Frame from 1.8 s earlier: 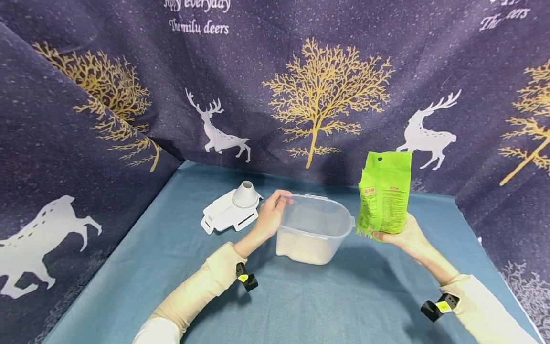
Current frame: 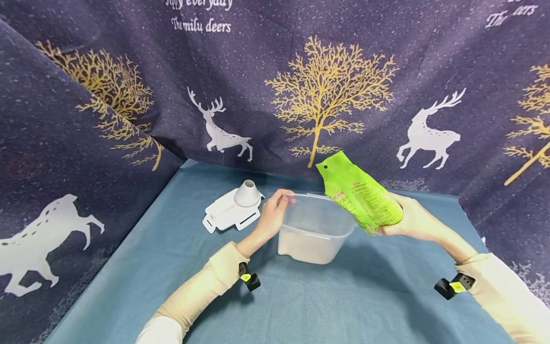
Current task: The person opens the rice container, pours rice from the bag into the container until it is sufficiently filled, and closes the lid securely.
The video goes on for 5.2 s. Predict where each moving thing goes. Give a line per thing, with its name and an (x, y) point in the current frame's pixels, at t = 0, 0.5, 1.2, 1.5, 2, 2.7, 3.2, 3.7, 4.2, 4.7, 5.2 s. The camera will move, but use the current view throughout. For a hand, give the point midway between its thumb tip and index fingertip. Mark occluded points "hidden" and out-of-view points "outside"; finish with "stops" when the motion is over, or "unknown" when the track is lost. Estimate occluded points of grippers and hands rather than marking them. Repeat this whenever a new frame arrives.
green rice bag: (359, 193) (354, 195) (350, 200) (348, 201) (347, 205) (343, 206) stops
right hand: (374, 217) (373, 213) (373, 216) (371, 215) (371, 212) (369, 212) (366, 212) (367, 211) (368, 208) (374, 205) (377, 205)

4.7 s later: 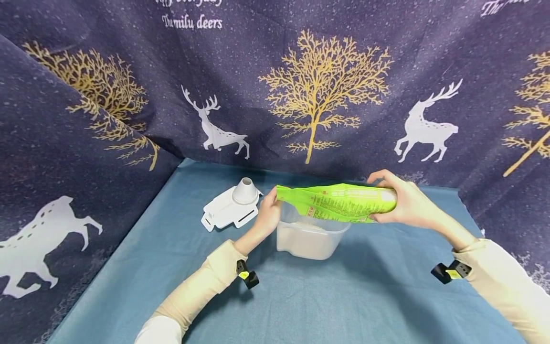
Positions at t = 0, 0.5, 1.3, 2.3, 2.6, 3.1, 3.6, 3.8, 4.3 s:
right hand: (371, 200) (374, 200) (366, 206) (366, 201) (369, 196) (374, 192) stops

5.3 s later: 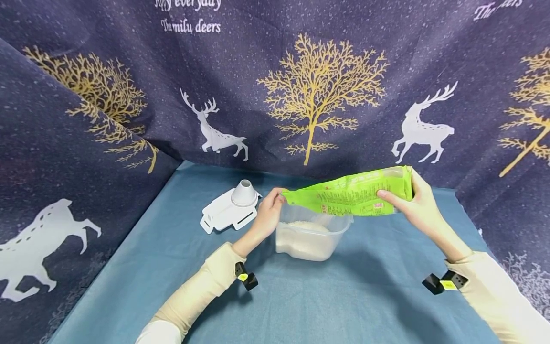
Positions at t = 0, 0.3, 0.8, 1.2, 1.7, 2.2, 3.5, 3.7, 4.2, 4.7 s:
green rice bag: (352, 194) (350, 194) (347, 197) (348, 195) (350, 193) (348, 192) (354, 192) (359, 192) (366, 200) (368, 204)
right hand: (383, 185) (381, 186) (377, 186) (381, 182) (388, 179) (385, 176) (373, 172) (379, 176) (398, 183) (401, 194)

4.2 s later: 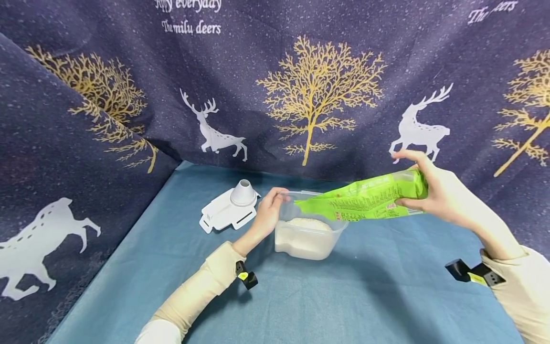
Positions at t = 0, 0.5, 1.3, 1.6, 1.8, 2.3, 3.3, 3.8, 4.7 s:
green rice bag: (364, 199) (366, 202) (372, 207) (374, 207) (375, 208) (375, 208) (358, 235) (357, 240) (356, 248)
right hand: (395, 182) (399, 193) (394, 210) (390, 218) (387, 222) (381, 226) (359, 245) (362, 257) (369, 234)

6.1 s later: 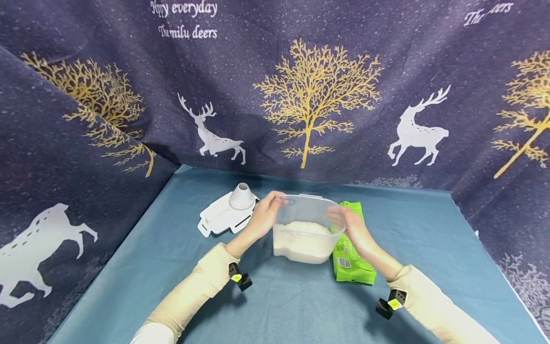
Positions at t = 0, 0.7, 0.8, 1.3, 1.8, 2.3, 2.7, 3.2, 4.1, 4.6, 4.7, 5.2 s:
white container lid with spout: (228, 212) (228, 212) (228, 212) (232, 211) (233, 211) (232, 211) (232, 209) (234, 202) (251, 195) (279, 202) (285, 204) (306, 207)
left hand: (283, 197) (232, 193) (227, 195) (222, 210) (224, 212) (223, 209) (221, 204) (221, 196) (235, 189) (258, 194) (263, 194) (287, 197)

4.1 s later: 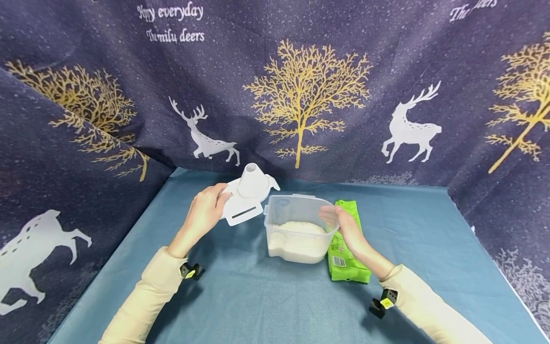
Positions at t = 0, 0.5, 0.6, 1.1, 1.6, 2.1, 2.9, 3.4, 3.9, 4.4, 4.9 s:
white container lid with spout: (240, 197) (268, 203) (273, 204) (295, 207) (301, 209) (307, 214) (306, 215) stops
left hand: (227, 190) (250, 195) (255, 195) (279, 197) (286, 197) (295, 202) (296, 200) (275, 188) (276, 195) (271, 195) (269, 196)

